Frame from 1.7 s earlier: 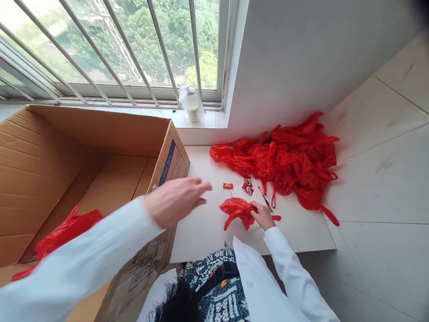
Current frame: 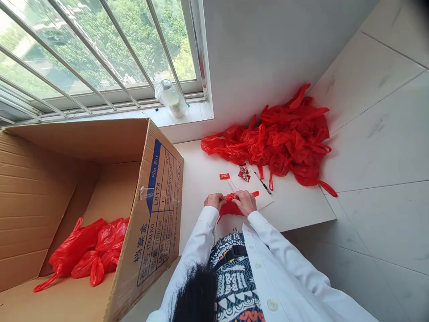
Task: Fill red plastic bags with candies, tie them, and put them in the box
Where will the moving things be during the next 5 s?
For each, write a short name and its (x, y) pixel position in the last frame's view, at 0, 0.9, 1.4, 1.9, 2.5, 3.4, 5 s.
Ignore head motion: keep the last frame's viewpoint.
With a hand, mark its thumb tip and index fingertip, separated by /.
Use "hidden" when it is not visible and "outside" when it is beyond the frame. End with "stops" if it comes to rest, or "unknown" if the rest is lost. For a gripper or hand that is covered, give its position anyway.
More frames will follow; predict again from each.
red plastic bag of candies: (230, 206) (218, 207) (221, 207) (221, 206) (220, 206) (218, 206) (224, 198)
left hand: (223, 202)/(223, 201) (213, 204)/(212, 205) (219, 206)/(220, 203) (216, 204)/(217, 201) (216, 200)/(213, 203) (202, 196)/(200, 200) (207, 220)/(210, 222)
right hand: (236, 199)/(237, 200) (228, 199)/(229, 201) (228, 201)/(227, 202) (231, 199)/(230, 197) (233, 195)/(231, 196) (237, 192)/(235, 193) (219, 200)/(215, 200)

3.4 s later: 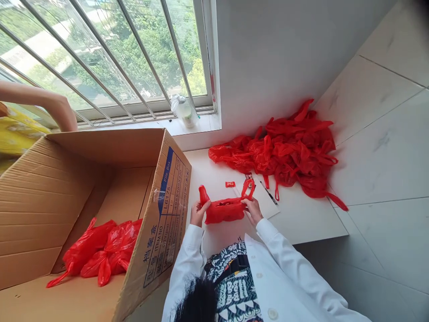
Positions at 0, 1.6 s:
red plastic bag of candies: (225, 211) (230, 204)
left hand: (210, 200)/(208, 204) (213, 225)/(216, 227)
right hand: (243, 199)/(241, 199) (225, 206)/(221, 206)

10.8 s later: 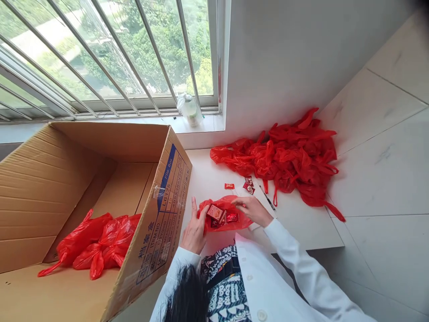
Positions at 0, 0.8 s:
left hand: (201, 228)/(208, 206) (212, 219)/(210, 212)

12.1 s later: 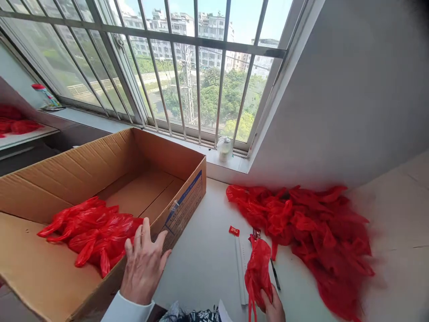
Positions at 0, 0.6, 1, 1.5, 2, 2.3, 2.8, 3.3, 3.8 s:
red plastic bag of candies: hidden (209, 254) (214, 250) (209, 258) (211, 264) (208, 261) (209, 257) stops
left hand: (165, 244)/(166, 236) (183, 291)/(186, 279) (198, 282)/(200, 278) (201, 263)/(205, 258) (210, 271)/(212, 257) (202, 259)/(205, 258) (193, 252)/(196, 250) unknown

